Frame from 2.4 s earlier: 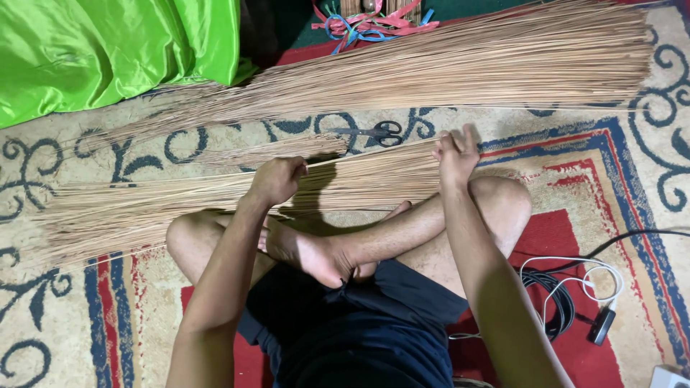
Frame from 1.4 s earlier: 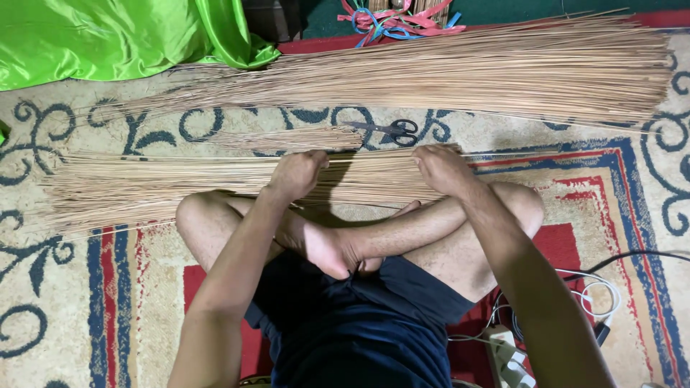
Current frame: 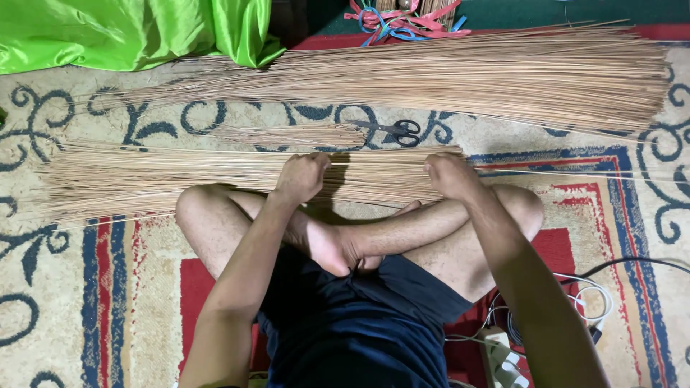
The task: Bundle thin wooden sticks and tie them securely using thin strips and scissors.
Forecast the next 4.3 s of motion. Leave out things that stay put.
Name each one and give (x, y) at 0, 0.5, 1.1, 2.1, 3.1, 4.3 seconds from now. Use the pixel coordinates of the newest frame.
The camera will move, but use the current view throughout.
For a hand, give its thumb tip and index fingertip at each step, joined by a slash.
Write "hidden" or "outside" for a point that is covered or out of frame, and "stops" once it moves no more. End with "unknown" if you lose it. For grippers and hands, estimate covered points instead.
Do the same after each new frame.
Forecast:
black-handled scissors: (394, 130) (394, 130) (394, 130) (389, 128) (356, 125) (344, 123)
thin wooden stick: (388, 164) (385, 173) (380, 167) (367, 152) (363, 158) (356, 155)
left hand: (320, 169)/(323, 170) (341, 184)/(346, 182) (341, 168)/(342, 160) (334, 151)/(340, 143) stops
right hand: (430, 171)/(426, 174) (368, 186)/(362, 187) (359, 164)/(356, 169) (408, 139)/(412, 131) (373, 135)/(381, 130) (359, 125)/(367, 125)

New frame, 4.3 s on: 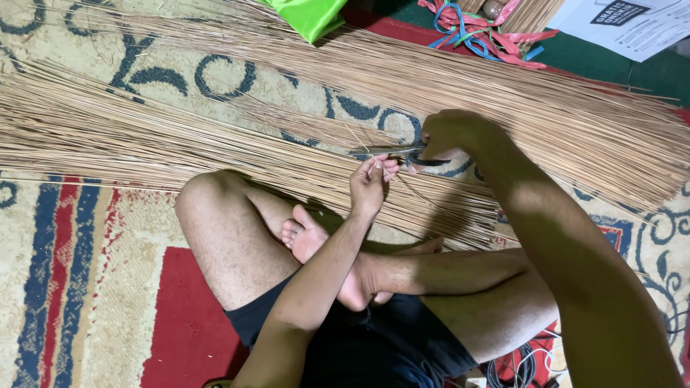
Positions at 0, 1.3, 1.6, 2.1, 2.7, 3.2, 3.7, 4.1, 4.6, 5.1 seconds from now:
black-handled scissors: (408, 151) (409, 131) (432, 138) (425, 143) stops
thin wooden stick: (397, 177) (401, 177) (401, 176) (411, 182) (438, 187) (417, 188) (397, 179) (358, 171) hidden hidden
left hand: (378, 163)/(385, 154) (372, 164)/(379, 157) (373, 164)/(379, 157) (364, 160)/(371, 152) (303, 132)/(266, 131) (373, 195)/(388, 185) (381, 193)/(376, 187) (369, 189)/(363, 186) (362, 199)/(366, 194) (356, 189)/(355, 185)
right hand: (425, 159)/(429, 157) (411, 148)/(427, 142) (447, 161)/(451, 152) (419, 189)/(413, 191) (446, 196)/(441, 199) (437, 204)/(432, 204) (435, 206)/(425, 202) (437, 201)/(431, 194) (430, 206)/(426, 202) (429, 202)/(427, 197)

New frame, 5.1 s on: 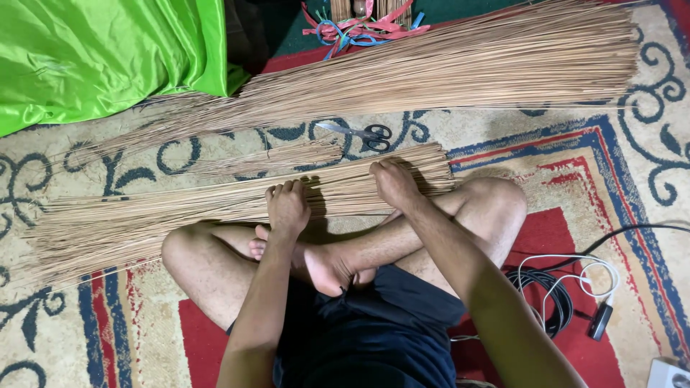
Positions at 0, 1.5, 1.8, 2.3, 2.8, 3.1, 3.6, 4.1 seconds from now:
thin wooden stick: hidden hidden hidden hidden hidden (318, 110) (313, 134) (320, 147)
left hand: (302, 194)/(301, 191) (270, 151)/(262, 149) (270, 149)/(265, 150) (274, 142)/(270, 141) (279, 120)/(279, 117) (273, 114)/(275, 112) (290, 145)/(295, 136) (274, 164)/(276, 164)
right hand: (376, 179)/(373, 175) (363, 168)/(362, 161) (347, 151)/(347, 146) (355, 140)/(352, 130) (348, 138)/(349, 126) (340, 130)/(341, 119) (325, 137)/(325, 132) (379, 146)/(381, 143)

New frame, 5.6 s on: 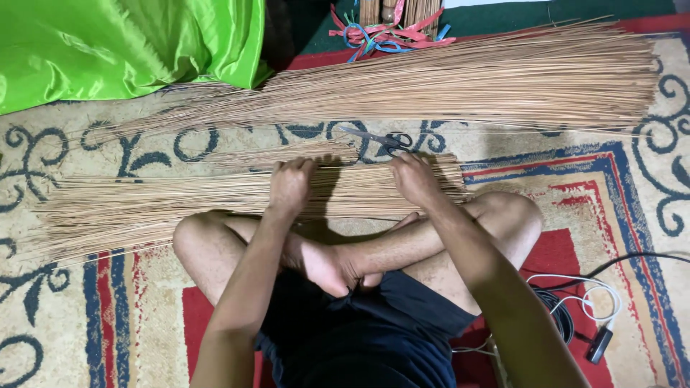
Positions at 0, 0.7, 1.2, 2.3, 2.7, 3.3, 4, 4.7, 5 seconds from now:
left hand: (309, 172)/(314, 170) (282, 181)/(287, 172) (290, 176)/(290, 174) (290, 179)/(289, 176) (290, 179)/(291, 178) (290, 180)/(290, 179) (313, 182)/(306, 177) (315, 175)/(312, 179) (318, 176)/(318, 179)
right hand: (392, 172)/(390, 171) (401, 169)/(398, 166) (404, 169)/(401, 165) (402, 178)/(400, 174) (400, 181)/(399, 176) (400, 181)/(399, 177) (394, 177)/(391, 180) (438, 146)/(438, 137) (432, 146)/(443, 138)

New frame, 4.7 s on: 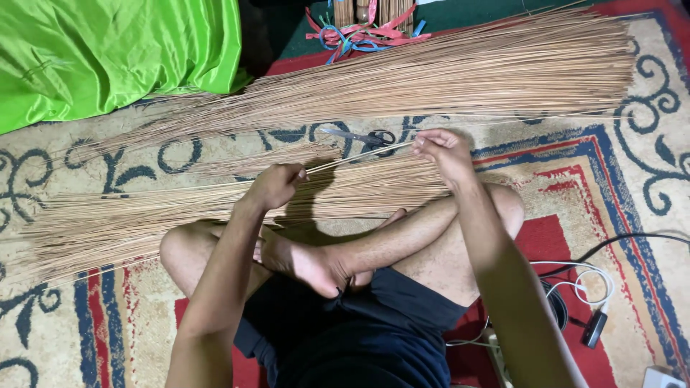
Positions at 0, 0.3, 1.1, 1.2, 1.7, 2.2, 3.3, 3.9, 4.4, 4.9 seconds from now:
thin wooden stick: (309, 171) (312, 172) (315, 171) (315, 172) (327, 172) (340, 172) (349, 177) (356, 177) (365, 181) (357, 179)
left hand: (301, 179)/(299, 183) (305, 179)/(305, 183) (307, 179)/(307, 182) (307, 178)/(308, 181) (321, 183)/(323, 183) (329, 194)/(338, 188) (311, 193)/(319, 190) (309, 194)/(313, 189) (305, 199)/(310, 195) (330, 198)/(336, 196)
right hand: (420, 142)/(420, 134) (416, 143)/(426, 134) (421, 143)/(430, 136) (421, 143)/(434, 135) (418, 145)/(423, 128) (370, 184)/(366, 183) (383, 185)/(381, 182) (397, 184)/(395, 182) (383, 190)/(380, 190) (350, 194)/(349, 195)

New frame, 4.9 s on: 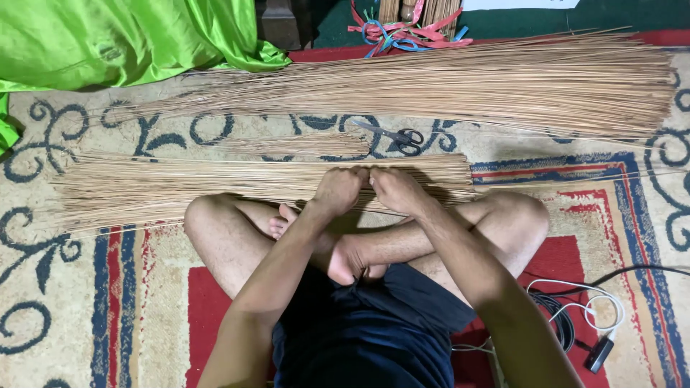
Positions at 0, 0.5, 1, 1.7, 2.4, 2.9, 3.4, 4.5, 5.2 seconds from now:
black-handled scissors: (396, 136) (396, 136) (396, 136) (406, 131) (368, 150) (355, 148) (354, 147) (397, 132) (392, 127)
thin wooden stick: (383, 171) (376, 165) (375, 180) (370, 169) (370, 178) (366, 177) (370, 177) (370, 175) (369, 164)
left hand: (353, 186)/(359, 185) (322, 175)/(289, 163) (333, 175)/(336, 166) (340, 169)/(344, 160) (345, 170)/(351, 164) (347, 169)/(352, 160) (348, 169)/(354, 161) (342, 170)/(346, 160) (318, 161)/(320, 153)
right hand: (375, 185)/(373, 186) (368, 173)/(367, 176) (379, 151)/(381, 156) (413, 133)/(419, 135) (379, 161)/(391, 153) (368, 152)/(381, 147) (364, 159)/(381, 145) (409, 144)/(412, 131) (373, 169)/(371, 172)

